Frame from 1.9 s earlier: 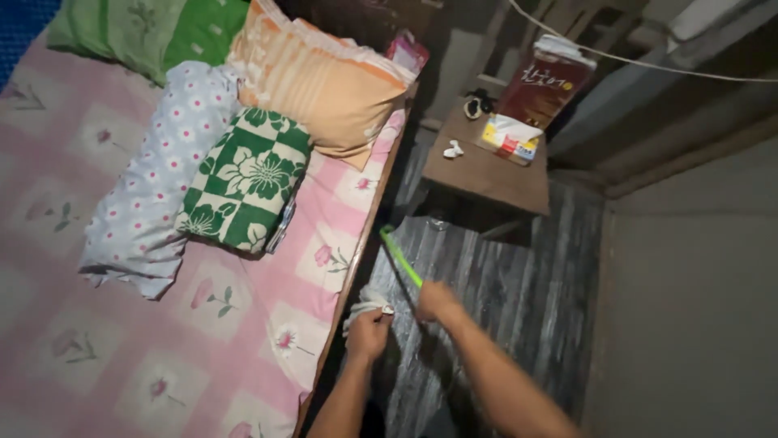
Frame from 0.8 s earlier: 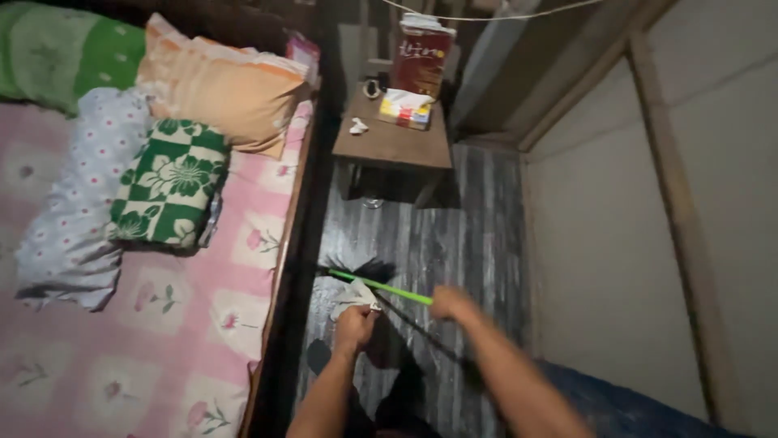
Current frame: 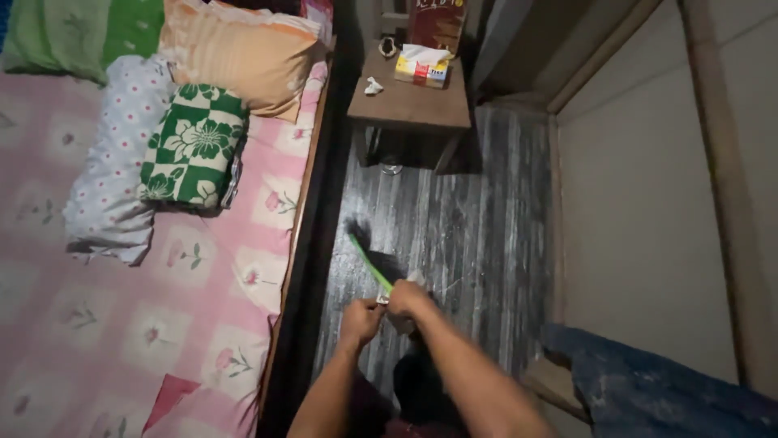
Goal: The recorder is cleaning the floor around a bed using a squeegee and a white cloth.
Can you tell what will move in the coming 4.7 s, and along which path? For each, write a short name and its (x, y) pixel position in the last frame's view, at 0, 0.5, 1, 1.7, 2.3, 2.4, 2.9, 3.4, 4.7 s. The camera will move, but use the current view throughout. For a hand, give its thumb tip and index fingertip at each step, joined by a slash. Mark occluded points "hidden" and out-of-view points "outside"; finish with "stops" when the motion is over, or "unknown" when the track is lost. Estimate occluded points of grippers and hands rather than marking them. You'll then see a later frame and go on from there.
green-handled floor broom / squeegee: (371, 266) (443, 264) (355, 316) (502, 317) (365, 361) (370, 350) (507, 320) (381, 311) hidden
white cloth: (387, 304) (312, 312) (337, 319) (345, 325) (301, 328) (303, 321) (390, 329) (341, 348) (318, 276)
left hand: (386, 305)/(385, 302) (353, 317)/(350, 318) (325, 331)/(325, 330) (348, 332)/(348, 327) (363, 339)/(362, 334) (361, 335)/(360, 330) (359, 336)/(361, 333) (357, 339)/(354, 337) (305, 261)/(304, 264)
right hand: (391, 307)/(400, 299) (466, 302)/(472, 302) (370, 346)/(378, 340) (486, 370)/(494, 367) (376, 373)/(380, 371) (391, 372)/(394, 371) (505, 365)/(513, 363) (422, 341)/(428, 344) (331, 259)/(337, 257)

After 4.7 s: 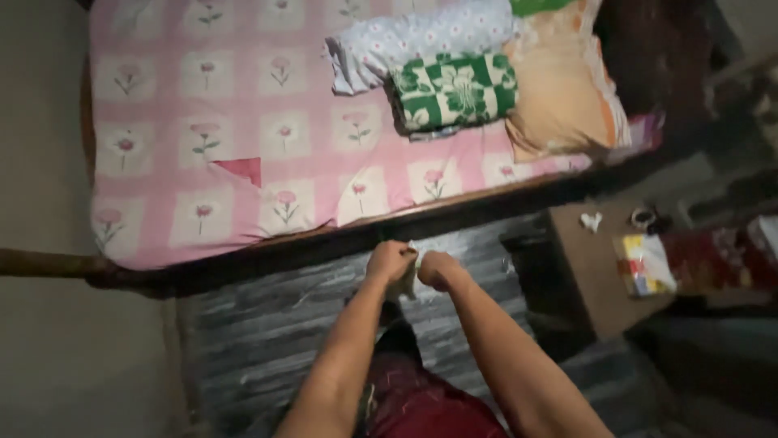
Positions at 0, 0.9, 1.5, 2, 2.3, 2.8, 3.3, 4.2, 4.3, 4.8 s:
green-handled floor broom / squeegee: hidden (420, 293) (404, 425) (417, 294) (408, 313) (394, 400) (389, 297) (358, 286) (354, 278) (313, 437)
white cloth: (407, 270) (405, 320) (368, 416) (386, 365) (363, 369) outside (364, 436) (336, 370) (326, 361) outside
left hand: (418, 255)/(414, 252) (383, 314)/(376, 319) (337, 401)/(335, 403) (348, 420)/(345, 423) (330, 406)/(326, 408) outside outside outside outside outside
right hand: (427, 275)/(431, 277) (451, 318)/(451, 314) (433, 427)/(419, 419) (461, 314)/(463, 313) (447, 324)/(440, 321) (442, 378)/(439, 373) (442, 334)/(439, 326) (411, 304)/(411, 304) (393, 309)/(392, 306) (343, 434)/(333, 422)

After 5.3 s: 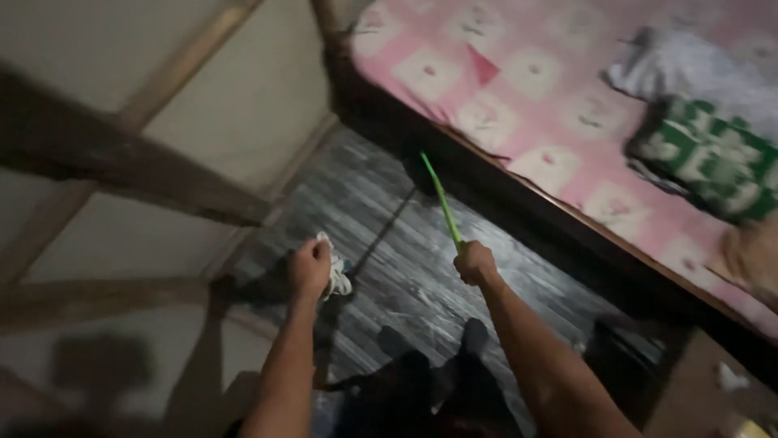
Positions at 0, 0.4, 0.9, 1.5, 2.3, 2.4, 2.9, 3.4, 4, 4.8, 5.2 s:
green-handled floor broom / squeegee: (445, 207) (486, 238) (463, 256) (468, 250) (392, 290) (416, 275) (401, 243) (393, 251) (373, 205) (424, 154) (331, 192)
white cloth: (334, 275) (452, 301) (509, 302) stops
left hand: (326, 241)/(324, 247) (445, 276)/(436, 281) (439, 265)/(431, 249) (371, 252)/(361, 244) (353, 260)/(347, 258) (342, 266)/(336, 267) (349, 248)/(346, 247) (317, 259)/(315, 262) (314, 225)/(313, 226) (322, 229)/(321, 230) (334, 224)/(332, 225)
right hand: (461, 258)/(457, 256) (522, 292)/(516, 276) (500, 307)/(492, 288) (499, 280)/(504, 283) (434, 319)/(437, 319) (468, 311)/(465, 308) (435, 307)/(429, 298) (435, 288)/(437, 286) (398, 275)/(394, 266) (425, 195)/(427, 200) (365, 218)/(369, 222)

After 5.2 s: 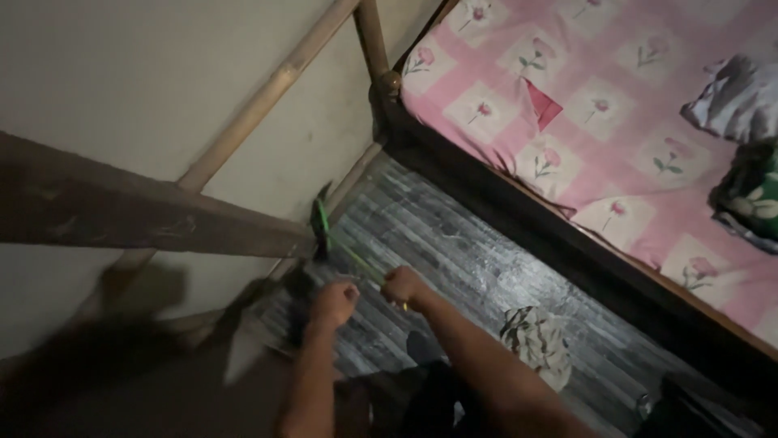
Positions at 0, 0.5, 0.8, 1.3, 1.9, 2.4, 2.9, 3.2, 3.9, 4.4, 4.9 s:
green-handled floor broom / squeegee: (354, 257) (444, 219) (357, 231) (375, 230) (351, 233) (309, 265) (335, 264) (309, 273) (347, 287) (365, 291) (404, 229)
left hand: (355, 294)/(352, 293) (345, 294)/(345, 293) (348, 274)/(346, 263) (325, 291)/(325, 286) (335, 295)/(322, 280) (353, 265)/(348, 269) (371, 298)/(362, 277) (359, 268)/(352, 279) (367, 319)/(363, 297) (353, 331)/(351, 308) (347, 300)/(345, 292)
right hand: (387, 287)/(391, 290) (444, 260)/(443, 267) (384, 267)/(378, 274) (396, 255)/(393, 261) (383, 251)/(381, 259) (339, 311)/(344, 316) (354, 331)/(346, 332) (351, 333)/(345, 328) (362, 352)/(354, 338) (389, 341)/(390, 336) (432, 258)/(432, 259)

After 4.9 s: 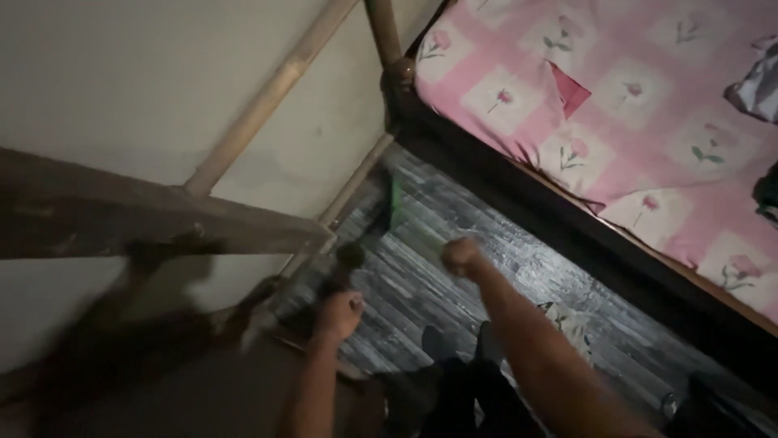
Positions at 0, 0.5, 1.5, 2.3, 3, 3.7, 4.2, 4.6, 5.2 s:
green-handled floor broom / squeegee: (416, 231) (436, 248) (471, 301) (457, 342) (400, 435) (540, 340) (439, 431) (554, 337) (410, 377)
left hand: (361, 304)/(359, 296) (371, 308)/(367, 300) (384, 320)/(380, 316) (359, 363)/(352, 354) (395, 393)/(389, 382) (409, 432)/(402, 419) (428, 408)/(419, 394) (398, 390)/(389, 383) (382, 335)/(374, 327)
right hand: (445, 261)/(446, 261) (457, 308)/(460, 296) (490, 353)/(495, 335) (509, 378)/(504, 368) outside (541, 414)/(552, 409) outside (557, 402)/(566, 399) (463, 400)/(458, 390)

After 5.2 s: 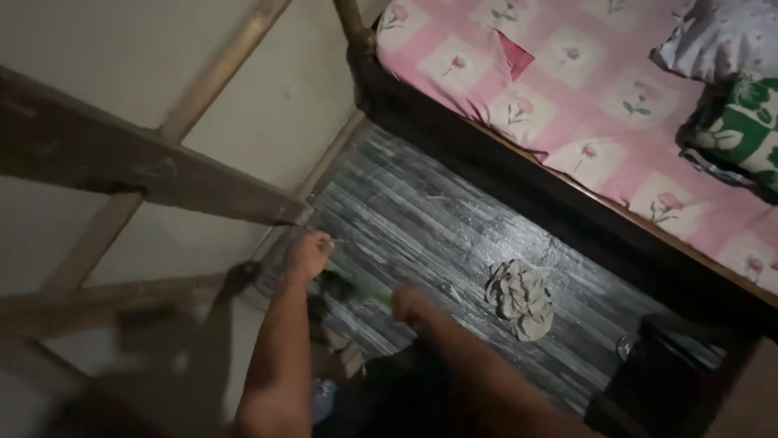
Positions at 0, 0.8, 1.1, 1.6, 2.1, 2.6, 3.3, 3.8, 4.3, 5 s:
green-handled floor broom / squeegee: (359, 283) (364, 232) (351, 219) (444, 189) (539, 264) (509, 257) (624, 414) (602, 364) (607, 405) (596, 363)
left hand: (333, 243)/(327, 239) (314, 252)/(313, 250) (314, 245)/(311, 243) (336, 242)/(339, 243) (433, 217)/(430, 213) (486, 257)/(491, 254) (537, 284)/(539, 279) (610, 285)/(612, 283) (640, 314)/(644, 314) (651, 323)/(655, 324)
right hand: (405, 303)/(403, 297) (400, 282)/(400, 272) (385, 251)/(389, 249) (467, 259)/(463, 243) (537, 301)/(536, 307) (494, 306)/(501, 307) (591, 435)/outside (571, 400)/(579, 399) (553, 380)/(549, 381) (561, 384)/(554, 383)

